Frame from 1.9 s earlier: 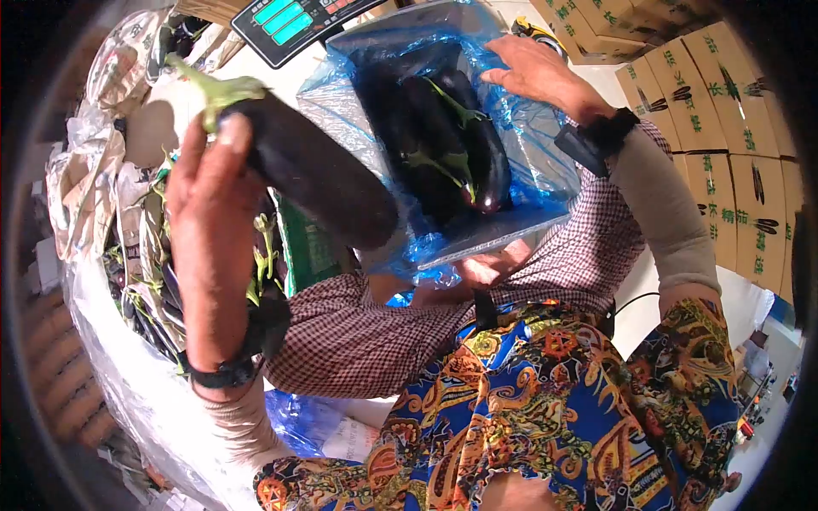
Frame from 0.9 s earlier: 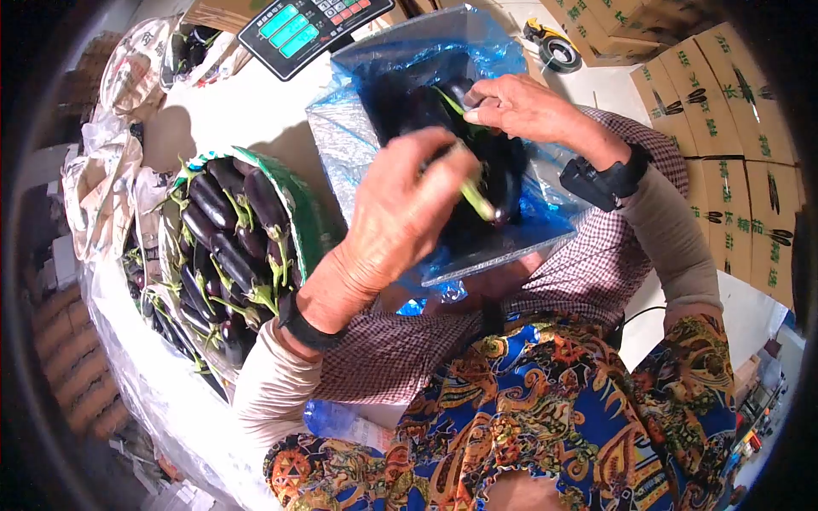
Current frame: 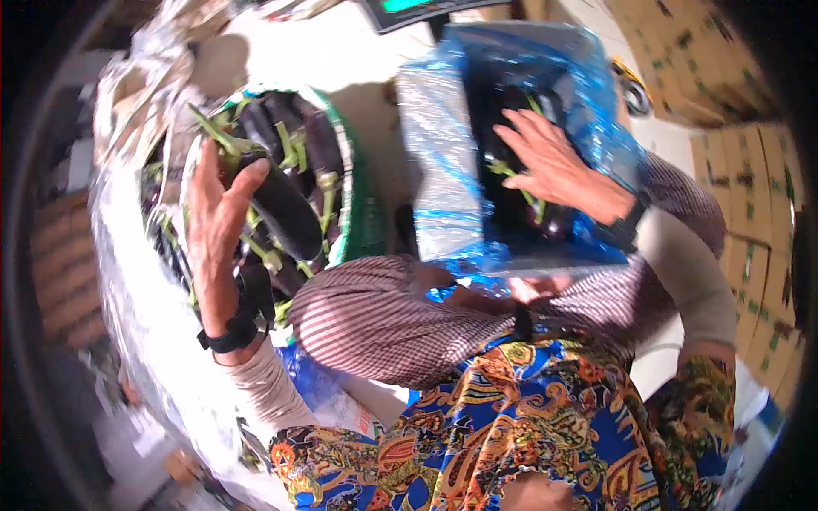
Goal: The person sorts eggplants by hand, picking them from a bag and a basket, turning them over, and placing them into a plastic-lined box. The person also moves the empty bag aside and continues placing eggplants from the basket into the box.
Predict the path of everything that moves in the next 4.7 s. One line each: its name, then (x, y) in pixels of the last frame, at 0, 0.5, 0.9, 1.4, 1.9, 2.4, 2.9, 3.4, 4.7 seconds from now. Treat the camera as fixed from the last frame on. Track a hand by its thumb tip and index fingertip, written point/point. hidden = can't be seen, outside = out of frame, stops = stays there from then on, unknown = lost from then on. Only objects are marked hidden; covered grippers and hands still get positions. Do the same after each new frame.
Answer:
large dark purple eggplant: (275, 204) (257, 290) (236, 286) stops
plump purple eggplant: hidden (239, 154) (239, 154) (239, 154) (239, 154) (239, 154) (230, 144) (235, 144) (209, 223)
left hand: (258, 166)/(237, 143) (227, 264)/(215, 257) (277, 189)/(253, 173) (302, 197)/(277, 168) (274, 222)/(253, 204) (225, 226)/(223, 219) (245, 144)/(230, 138) (243, 150)/(221, 155) (263, 115)/(245, 127)
right hand: (513, 181)/(502, 129) (516, 183)/(501, 126) (520, 182)/(496, 126) (526, 178)/(497, 126) (523, 177)/(498, 127) (528, 181)/(502, 128) (529, 184)/(502, 129) (525, 178)/(485, 128) (518, 183)/(494, 124)

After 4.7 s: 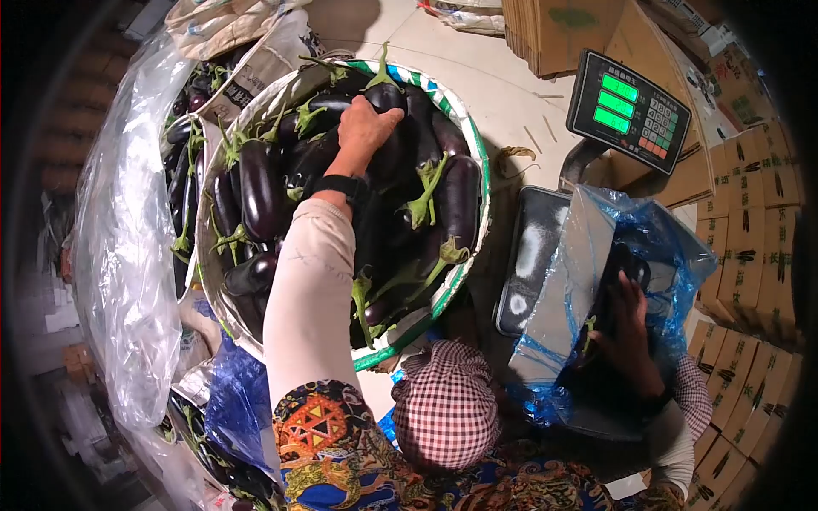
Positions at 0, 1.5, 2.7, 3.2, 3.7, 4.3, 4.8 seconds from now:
glossy dark eggplant: (387, 118) (266, 171) hidden hidden hidden hidden hidden
dark eggplant with long green stem: hidden hidden (311, 61) (364, 113) (470, 174) (637, 317) (609, 315)
dark eggplant with leafy green cap: hidden hidden hidden hidden hidden (629, 283) (645, 265)
left hand: (400, 112)/(365, 107) (344, 118)/(348, 105) (310, 70)/(286, 46) (329, 124)/(325, 82) (435, 130)/(465, 124) (675, 304)/(637, 263) (645, 305)/(612, 256)
right hand: (595, 337)/(613, 288) (595, 336)/(614, 284) (597, 329)/(615, 282) (606, 339)/(621, 294) (609, 339)/(626, 297) (587, 333)/(611, 287) (642, 296)/(659, 269)

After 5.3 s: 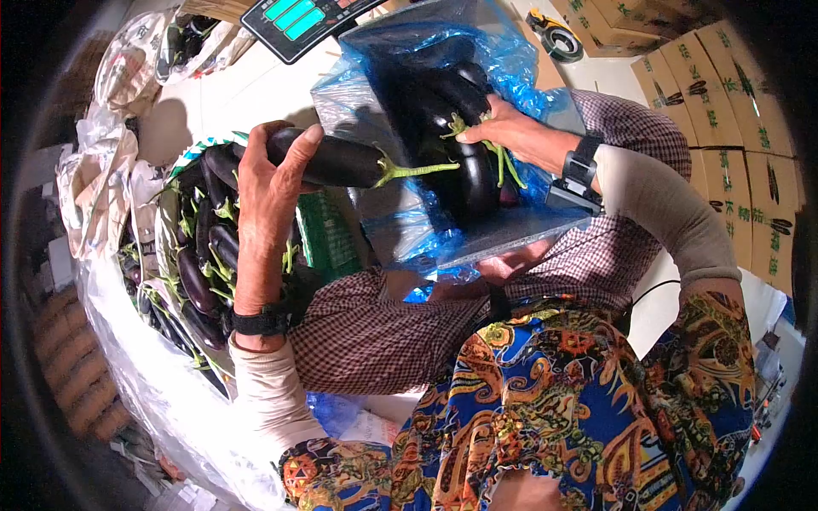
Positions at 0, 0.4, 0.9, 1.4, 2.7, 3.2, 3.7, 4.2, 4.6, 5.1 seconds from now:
dark eggplant with long green stem: (329, 160) (324, 166) (411, 157) (528, 148) (490, 180) (495, 189) (499, 193) (492, 196) stops
long dark eggplant with curved stem: (473, 175) (474, 175) (439, 142) (413, 126) (411, 136) (423, 136) (415, 135) (393, 144) (397, 114) (262, 226)
dark eggplant with leafy green cap: (454, 96) (453, 97) (471, 120) (452, 112) (448, 121) (453, 126) (451, 126) (440, 134) (439, 130) (433, 106)
left hand: (321, 129)/(296, 126) (322, 135)/(287, 127) (401, 202)/(338, 120) (504, 196)/(545, 157) (481, 191)/(475, 159) (440, 233)/(456, 184) (440, 226)/(461, 192) (440, 222)/(440, 218) (424, 146)/(407, 99) (254, 259)/(240, 164)
right hand: (462, 138)/(470, 104) (462, 137)/(464, 119) (434, 84)/(436, 90) (424, 69)/(420, 81) (447, 57)/(436, 77) (446, 66)/(465, 95) (443, 64)/(468, 95) (421, 78)/(431, 57) (428, 94)/(429, 72) (448, 160)/(421, 108)

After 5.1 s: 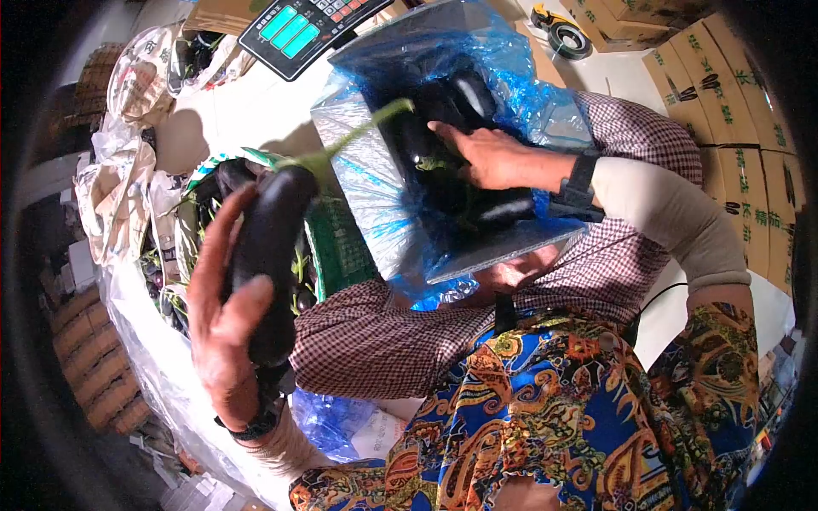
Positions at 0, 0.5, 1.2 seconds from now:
long dark eggplant with curved stem: (270, 255) (415, 192) (474, 150)
left hand: (263, 287)/(248, 192) (425, 180)/(382, 134) (483, 141)/(442, 110)
right hand: (458, 169)/(430, 118) (471, 178)/(434, 141) (511, 152)/(503, 135)

